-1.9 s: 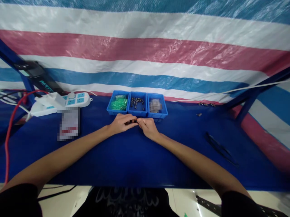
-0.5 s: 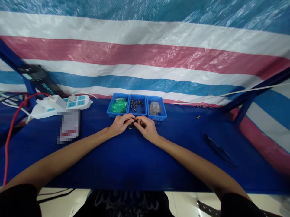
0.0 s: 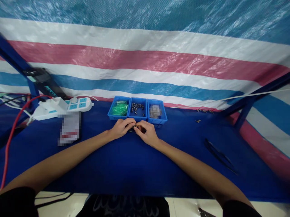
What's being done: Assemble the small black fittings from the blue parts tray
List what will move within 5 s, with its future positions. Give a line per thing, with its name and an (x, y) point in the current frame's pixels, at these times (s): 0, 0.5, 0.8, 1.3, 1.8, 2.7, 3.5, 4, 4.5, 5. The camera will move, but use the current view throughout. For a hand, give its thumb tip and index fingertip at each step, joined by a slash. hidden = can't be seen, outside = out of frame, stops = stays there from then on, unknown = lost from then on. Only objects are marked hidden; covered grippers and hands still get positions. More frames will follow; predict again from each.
right hand: (135, 128)/(134, 129) (138, 124)/(138, 126) (138, 124)/(137, 129) (139, 124)/(143, 132) (137, 127)/(146, 135) (136, 126)/(136, 125) (140, 123)/(140, 127) (138, 123)/(139, 129) (138, 123)/(138, 129) (136, 127)/(136, 126)

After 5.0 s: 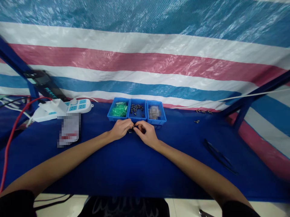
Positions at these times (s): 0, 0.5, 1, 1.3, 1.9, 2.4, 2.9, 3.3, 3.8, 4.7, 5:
left hand: (132, 125)/(133, 127) (134, 126)/(130, 130) (135, 126)/(137, 124) (134, 125)/(134, 124) (133, 124)/(136, 121) (133, 124)/(136, 122) (133, 125)/(136, 124) (133, 126)/(136, 125) (134, 126)/(137, 124) (132, 124)/(132, 127) (136, 129)/(130, 131)
right hand: (135, 127)/(135, 126) (135, 129)/(137, 132) (138, 124)/(139, 130) (138, 124)/(139, 131) (137, 126)/(136, 128) (137, 126)/(135, 127) (135, 127)/(135, 128) (134, 128)/(135, 130) (136, 127)/(137, 131) stops

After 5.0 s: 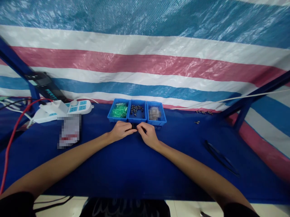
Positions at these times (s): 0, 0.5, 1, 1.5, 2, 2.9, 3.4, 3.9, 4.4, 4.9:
left hand: (136, 130)/(130, 131) (134, 130)/(130, 132) (135, 128)/(134, 127) (134, 126)/(136, 126) (135, 127)/(136, 126) (135, 127)/(135, 125) (135, 128)/(135, 127) stops

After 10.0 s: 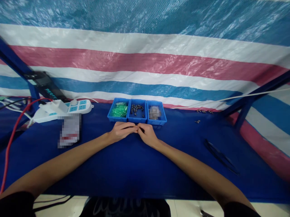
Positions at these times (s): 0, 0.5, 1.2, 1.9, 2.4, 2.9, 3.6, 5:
left hand: (136, 131)/(138, 129) (135, 131)/(138, 130) (135, 131)/(138, 129) (135, 131)/(138, 129) (135, 131)/(138, 129) (133, 128)/(137, 128) (131, 124)/(135, 124) (133, 125)/(135, 123)

